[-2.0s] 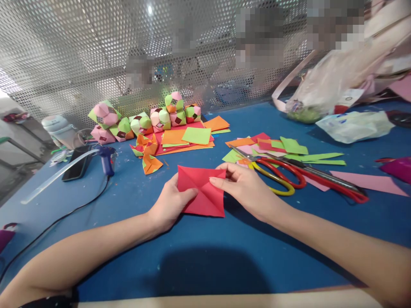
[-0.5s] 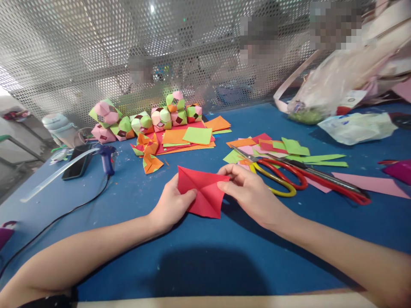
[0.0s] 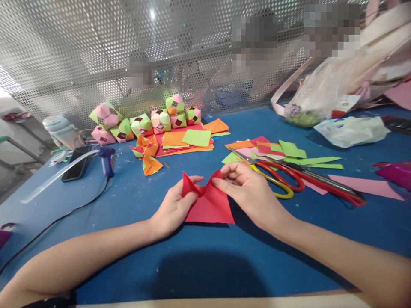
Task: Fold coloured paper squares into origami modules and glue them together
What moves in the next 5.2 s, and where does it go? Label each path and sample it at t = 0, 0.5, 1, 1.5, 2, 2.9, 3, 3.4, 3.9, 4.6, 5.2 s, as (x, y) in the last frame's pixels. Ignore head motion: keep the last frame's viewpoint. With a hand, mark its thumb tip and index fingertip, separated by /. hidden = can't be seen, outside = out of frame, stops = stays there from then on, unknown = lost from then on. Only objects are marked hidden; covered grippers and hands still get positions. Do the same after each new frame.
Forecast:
red paper square: (207, 203) (212, 211) (210, 211) (205, 208) (204, 209) (205, 211) stops
left hand: (198, 192)/(203, 181) (207, 196)/(210, 201) (206, 195)/(204, 203) (202, 191)/(204, 193) (201, 193)/(204, 198) (201, 197)/(204, 198) (201, 197)/(204, 199) (200, 199)/(205, 198) (206, 200)/(205, 199) stops
right hand: (213, 179)/(220, 178) (210, 185)/(214, 188) (209, 187)/(208, 191) (211, 189)/(211, 193) (208, 192)/(207, 193) (212, 196)/(204, 198) (214, 196)/(204, 201) (218, 199)/(202, 202) (218, 203)/(202, 203) (208, 199)/(207, 205) (207, 200)/(206, 207)

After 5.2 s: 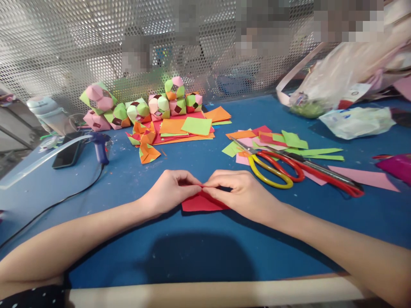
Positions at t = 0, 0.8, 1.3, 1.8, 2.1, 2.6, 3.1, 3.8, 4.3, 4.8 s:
red paper square: (202, 201) (202, 205) (204, 210) (201, 202) (202, 203) (201, 190) (203, 194) (203, 198) (201, 186) (199, 191)
left hand: (201, 189)/(202, 190) (200, 192)/(200, 195) (200, 197)/(200, 192) (195, 189)/(195, 184) (196, 190)/(197, 185) (193, 178)/(202, 181) (196, 182)/(202, 186) (197, 187)/(196, 190) (194, 179)/(187, 180) (193, 183)/(187, 180)
right hand: (206, 189)/(204, 196) (206, 188)/(204, 195) (205, 193)/(208, 201) (207, 188)/(205, 194) (204, 188)/(201, 192) (209, 182)/(208, 188) (206, 186)/(204, 185) (216, 174)/(209, 182) (209, 173)/(208, 159) (204, 177)/(204, 175)

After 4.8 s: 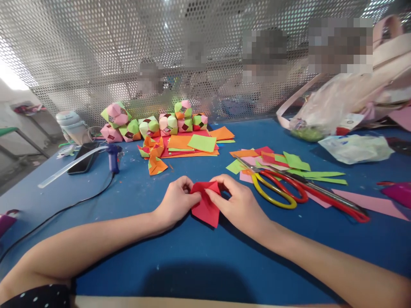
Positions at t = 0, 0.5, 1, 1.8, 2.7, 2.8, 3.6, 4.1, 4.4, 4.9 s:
red paper square: (205, 204) (206, 207) (210, 216) (210, 216) (210, 220) (210, 218) (209, 208) (207, 211) (208, 210) (208, 202)
left hand: (199, 196)/(194, 192) (202, 201)/(199, 197) (212, 201)/(210, 205) (210, 200)/(206, 209) (211, 203)/(208, 215) (211, 202)/(211, 212) (207, 197)/(203, 204) (207, 203)/(211, 207) (203, 196)/(209, 204) (200, 193)/(197, 196)
right hand: (210, 191)/(210, 188) (207, 194)/(203, 192) (212, 193)/(209, 198) (212, 194)/(208, 199) (211, 196)/(214, 205) (211, 193)/(215, 203) (219, 181)/(211, 186) (212, 195)/(212, 201) (213, 193)/(213, 200) (213, 193)/(210, 177)

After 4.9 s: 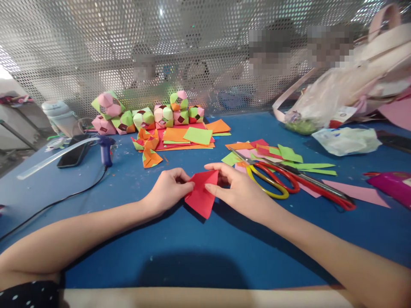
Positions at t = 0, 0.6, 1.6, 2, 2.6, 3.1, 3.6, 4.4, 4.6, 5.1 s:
right hand: (207, 185)/(204, 169) (208, 179)/(210, 182) (210, 181)/(209, 187) (210, 178)/(206, 185) (199, 186)/(194, 184) (203, 178)/(200, 191) (200, 182)/(199, 194) (202, 182)/(202, 195) (203, 183)/(201, 195) (204, 183)/(200, 192)

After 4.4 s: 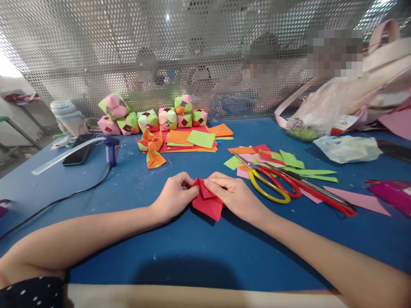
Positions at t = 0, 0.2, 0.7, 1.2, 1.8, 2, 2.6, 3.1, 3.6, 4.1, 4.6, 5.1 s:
red paper square: (207, 201) (207, 201) (209, 201) (209, 204) (208, 209) (209, 213) (205, 196) (207, 194) (201, 182) (203, 187) (200, 191) (201, 191)
left hand: (198, 188)/(194, 190) (198, 188)/(194, 190) (201, 190)/(197, 190) (204, 192)/(205, 198) (201, 195)/(201, 204) (200, 196)/(202, 204) (197, 188)/(195, 189) (196, 187)/(198, 189) (194, 179)/(192, 182) (201, 184)/(194, 185) (203, 185)/(202, 187) (203, 182)/(204, 187)
right hand: (207, 183)/(206, 196) (207, 184)/(205, 196) (208, 185)/(204, 193) (208, 187)/(201, 194) (204, 190)/(198, 191) (203, 190)/(200, 195) (205, 186)/(201, 184) (206, 185)/(201, 185) (208, 180)/(206, 177) (212, 179)/(217, 184) (215, 188)/(209, 191) (207, 182)/(206, 177)

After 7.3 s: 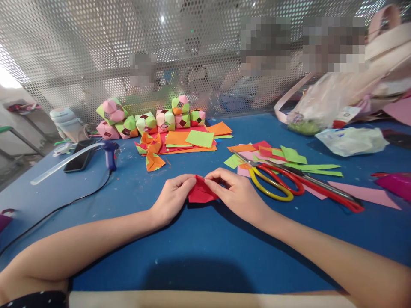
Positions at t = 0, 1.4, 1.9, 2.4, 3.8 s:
left hand: (197, 178)/(206, 182) (199, 186)/(203, 189) (198, 184)/(194, 189) (202, 183)/(206, 179) (199, 180)/(203, 186)
right hand: (208, 181)/(206, 184) (208, 186)/(207, 193) (208, 184)/(203, 179) (209, 182)/(206, 190) (206, 182)/(207, 187)

